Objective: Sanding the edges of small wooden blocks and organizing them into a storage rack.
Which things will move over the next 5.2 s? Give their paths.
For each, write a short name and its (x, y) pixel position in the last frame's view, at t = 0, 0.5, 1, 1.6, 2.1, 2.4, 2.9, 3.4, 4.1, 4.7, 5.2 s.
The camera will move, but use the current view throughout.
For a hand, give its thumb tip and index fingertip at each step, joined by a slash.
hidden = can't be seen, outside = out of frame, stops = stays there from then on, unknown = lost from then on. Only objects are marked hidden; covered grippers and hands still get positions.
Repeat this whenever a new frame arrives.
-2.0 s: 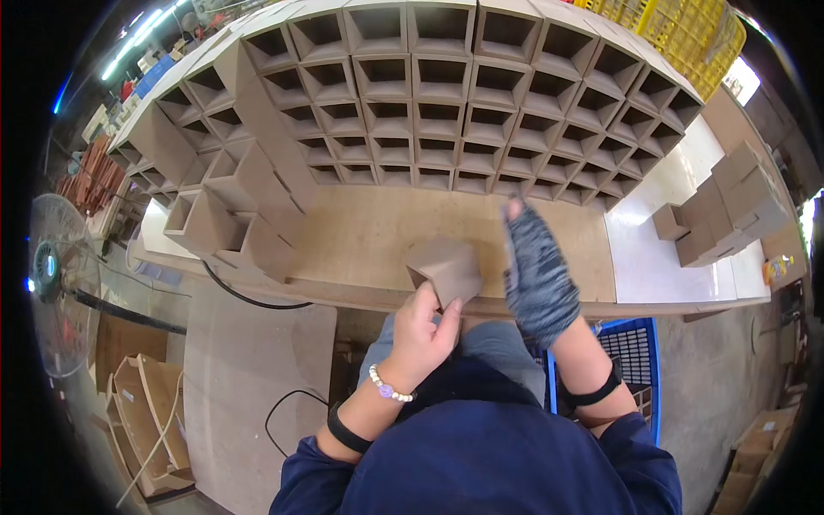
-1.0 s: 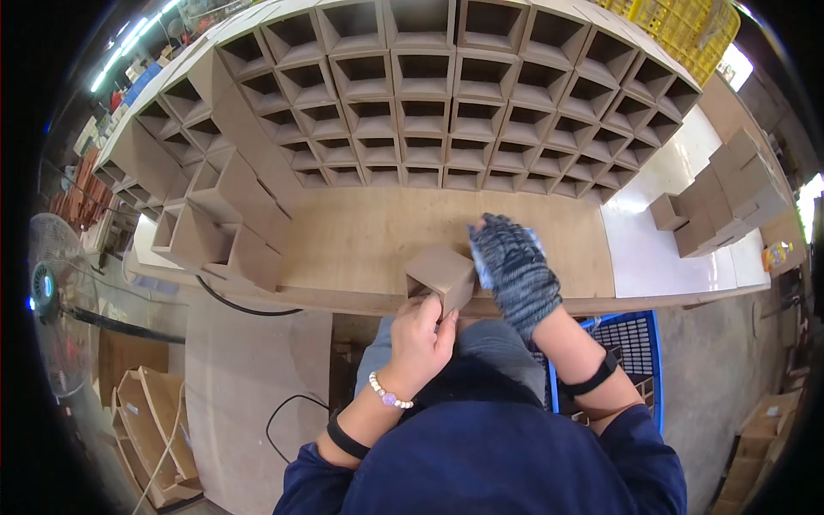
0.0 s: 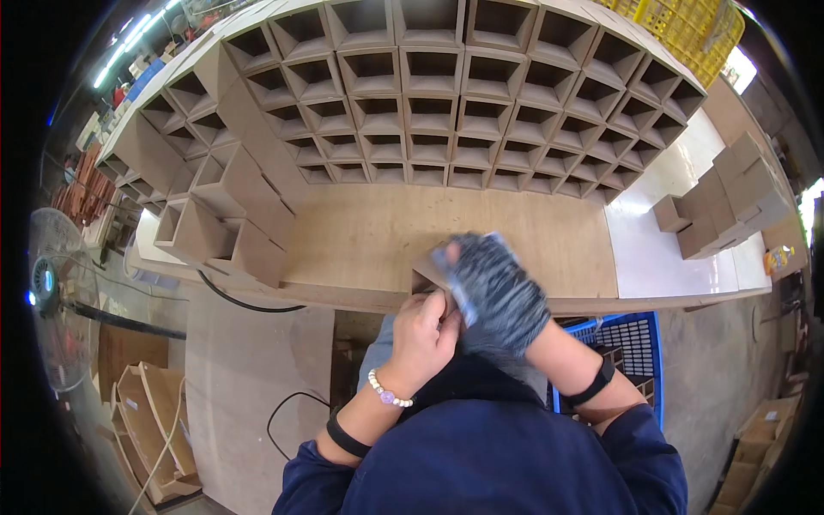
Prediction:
small open wooden box: (429, 270) (428, 264) (448, 265) (432, 271) (447, 282) (448, 280) (443, 288) (424, 274) (449, 282) (427, 275) (438, 282)
sandpaper sheet with blue-white backing: (469, 276) (471, 278) (482, 245) (465, 279) (502, 243) (495, 252) (515, 240) (466, 280) (494, 260) (471, 283) (511, 244)
left hand: (456, 314)/(451, 301) (460, 304)/(454, 280) (465, 303)/(458, 272) (458, 311)/(453, 295) (460, 317)/(451, 302) (459, 317)/(452, 305) (459, 320)/(451, 300) (450, 310)/(446, 286) (460, 322)/(455, 306) (455, 320)/(452, 298) (438, 309)/(436, 278)
right hand: (456, 287)/(445, 254) (462, 292)/(455, 242) (477, 249)/(472, 211) (459, 293)/(445, 255) (489, 246)/(490, 226) (489, 257)/(485, 235) (517, 246)/(512, 210) (456, 293)/(438, 250) (489, 260)/(481, 234) (457, 296)/(447, 271) (506, 249)/(498, 218)

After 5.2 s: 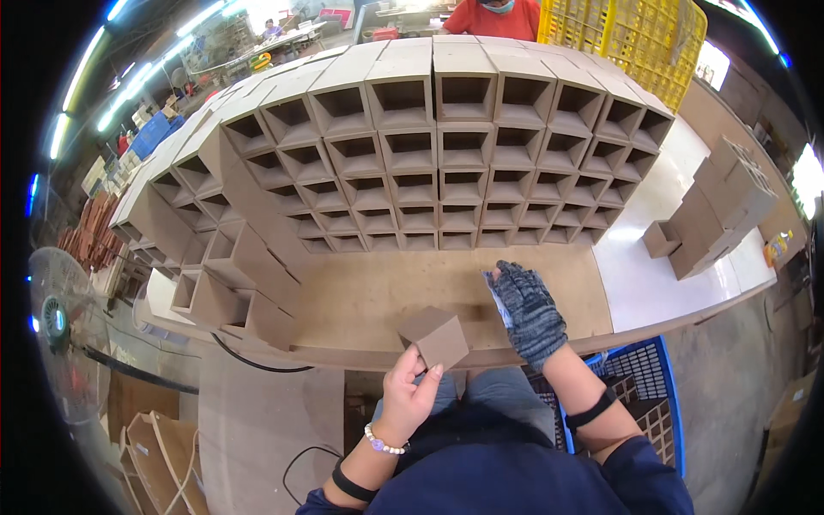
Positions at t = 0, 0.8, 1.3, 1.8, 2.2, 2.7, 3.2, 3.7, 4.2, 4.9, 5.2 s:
small open wooden box: (435, 339) (437, 358) (436, 362) (435, 376) (424, 382) (426, 373) (438, 359) (423, 353) (459, 359) (451, 374) (429, 357)
sandpaper sheet with blue-white backing: (502, 296) (479, 368) (470, 381) (464, 374) (458, 373) (459, 362) (477, 338) (473, 358) (507, 319) (501, 320) (477, 360)
left hand: (438, 364)/(433, 336) (421, 349)/(442, 350) (416, 349)/(442, 355) (405, 346)/(433, 344) (384, 352)/(415, 346) (395, 360)/(415, 348) (407, 376)/(419, 352) (407, 382)/(421, 358) (417, 373)/(444, 350) (439, 407)/(440, 374) (438, 394)/(436, 362)
right hand: (498, 302)/(488, 273) (470, 397)/(441, 374) (465, 416)/(435, 401) (464, 381)/(444, 346) (453, 391)/(434, 360) (454, 369)/(437, 338) (475, 341)/(455, 312) (469, 378)/(445, 349) (492, 342)/(492, 308) (492, 324)/(480, 295) (468, 386)/(444, 358)

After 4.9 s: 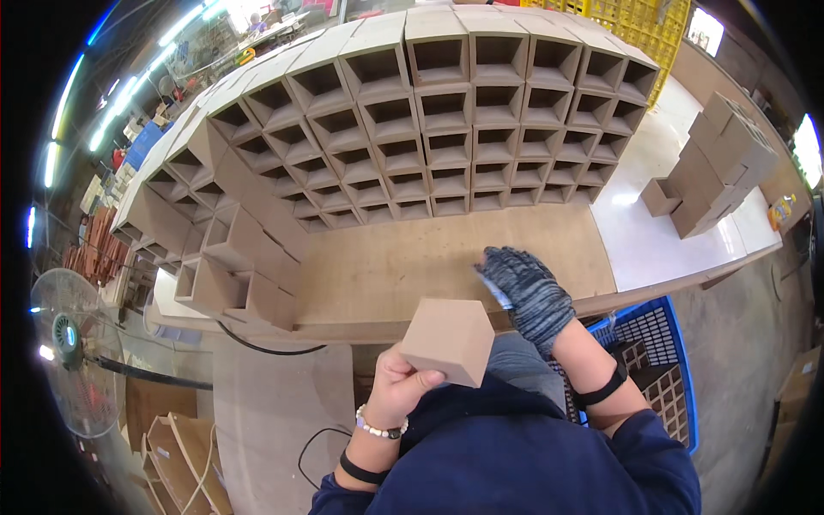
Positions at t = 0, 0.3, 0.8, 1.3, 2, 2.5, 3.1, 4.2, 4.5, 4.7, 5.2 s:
small open wooden box: (448, 341) (427, 324) (418, 324) (442, 333) (434, 323) (437, 317) (458, 341) (457, 347) (437, 342) (446, 340) (456, 337)
sandpaper sheet with blue-white backing: (498, 285) (472, 324) (472, 326) (494, 291) (487, 330) (479, 335) (485, 298) (508, 286) (487, 320) (502, 302) (518, 268)
left hand: (439, 375)/(437, 342) (436, 363)/(433, 330) (432, 364)/(429, 331) (391, 362)/(427, 320) (440, 353)/(447, 324) (445, 360)/(446, 337) (450, 372)/(453, 351) (429, 371)/(436, 332) (430, 365)/(435, 330) (437, 364)/(441, 333) (452, 364)/(454, 341)
right hand: (490, 289)/(475, 260) (466, 353)/(438, 323) (464, 354)/(440, 325) (490, 326)/(478, 284) (479, 350)/(452, 320) (475, 366)/(442, 345) (482, 328)/(456, 296) (502, 304)/(484, 267) (486, 335)/(460, 312) (496, 314)/(478, 281) (517, 276)/(501, 248)

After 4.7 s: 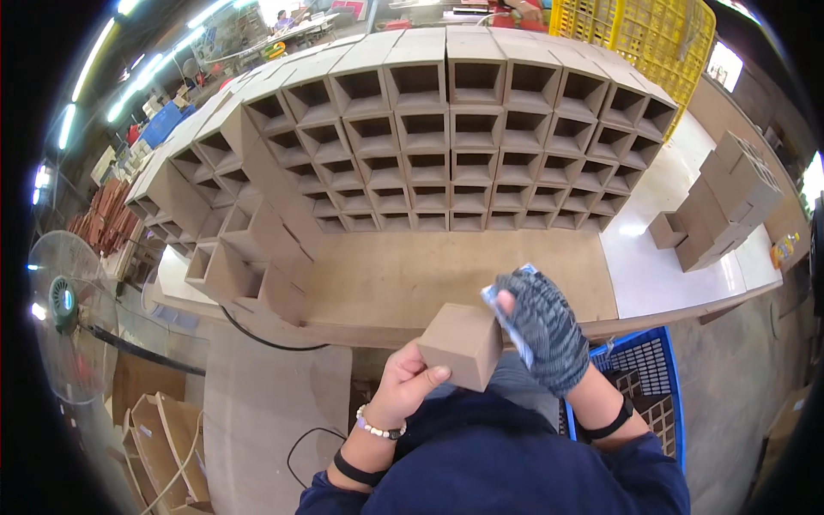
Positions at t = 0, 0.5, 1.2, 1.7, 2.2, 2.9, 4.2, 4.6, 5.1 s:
small open wooden box: (461, 345) (470, 344) (472, 339) (473, 298) (586, 237) (676, 238) (674, 249) stops
small open wooden box: (215, 270) (215, 270) (215, 270) (215, 270) (215, 270) (215, 270) (438, 293) stops
sandpaper sheet with blue-white backing: (512, 315) (528, 285) (526, 281) (481, 366) (552, 272) (678, 262) (469, 319) (477, 306) (471, 301)
left hand: (443, 370)/(450, 341) (458, 372)/(462, 350) (453, 365)/(466, 362) (405, 301)/(402, 294) (376, 305)/(375, 295) (333, 296)/(328, 287) (466, 327)/(462, 311) (472, 335)/(466, 322) (469, 336)/(461, 330)
right hand: (505, 327)/(493, 293) (526, 293)/(514, 265) (527, 289)/(507, 264) (487, 364)/(463, 337) (567, 286)/(551, 256) (678, 265)/(685, 249) (467, 326)/(454, 288) (473, 309)/(461, 281) (465, 303)/(461, 280)

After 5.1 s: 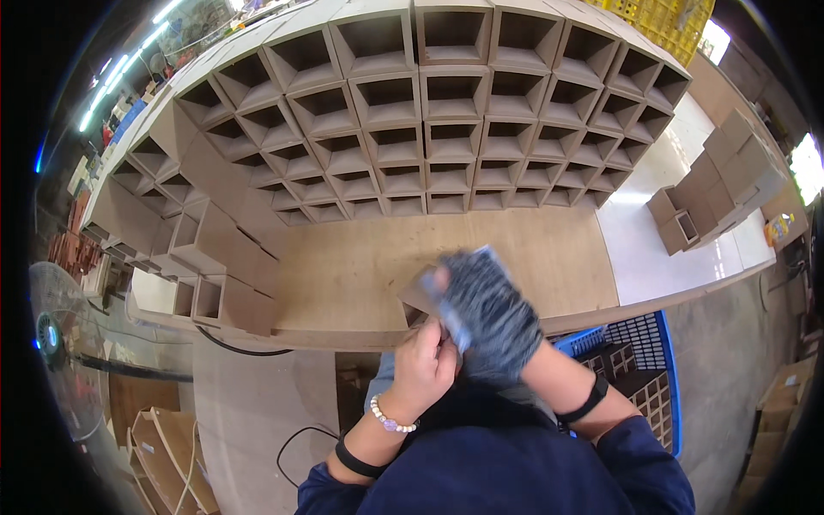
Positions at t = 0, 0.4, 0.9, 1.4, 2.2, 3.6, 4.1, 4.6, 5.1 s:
small open wooden box: (417, 296) (418, 298) (419, 296) (409, 295) (407, 297) (418, 298) (406, 297) (431, 303) (431, 310)
sandpaper sheet with blue-white backing: (457, 296) (457, 300) (505, 259) (454, 320) (446, 323) (461, 309) (449, 311) (471, 273) (498, 255)
left hand: (456, 337)/(447, 331) (457, 341)/(445, 341) (432, 329)/(424, 307) (448, 338)/(439, 321) (449, 341)/(443, 333) (448, 344)/(438, 310) (443, 341)/(440, 322) (446, 343)/(440, 318) (435, 338)/(430, 312)
right hand: (450, 298)/(444, 272) (450, 311)/(439, 273) (497, 285)/(497, 226) (441, 319)/(431, 284) (438, 325)/(421, 292) (455, 313)/(443, 285) (441, 317)/(423, 282) (460, 280)/(455, 247) (508, 264)/(492, 221)

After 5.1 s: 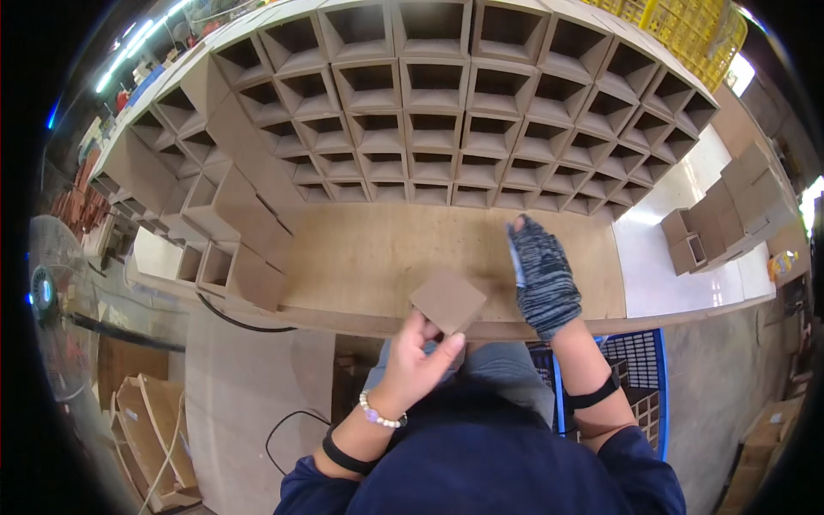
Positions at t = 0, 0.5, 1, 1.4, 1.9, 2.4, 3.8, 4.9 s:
small open wooden box: (448, 300) (422, 292) (447, 299) (449, 302) (451, 306) (445, 303) (443, 315) (432, 330)
sandpaper sheet with blue-white backing: (516, 254) (472, 307) (498, 272) (498, 283) (513, 308) (497, 314) (544, 254) (505, 309)
left hand: (450, 328)/(447, 302) (460, 337)/(452, 324) (457, 345)/(455, 323) (461, 339)/(458, 318) (466, 339)/(466, 315) (462, 340)/(465, 317) (440, 340)/(442, 318) (407, 321)/(427, 313)
right hand: (524, 264)/(515, 220) (459, 312)/(443, 273) (485, 282)/(480, 250) (486, 295)/(482, 261) (501, 317)/(492, 281) (488, 321)/(476, 293) (553, 276)/(547, 227) (496, 329)/(479, 292)

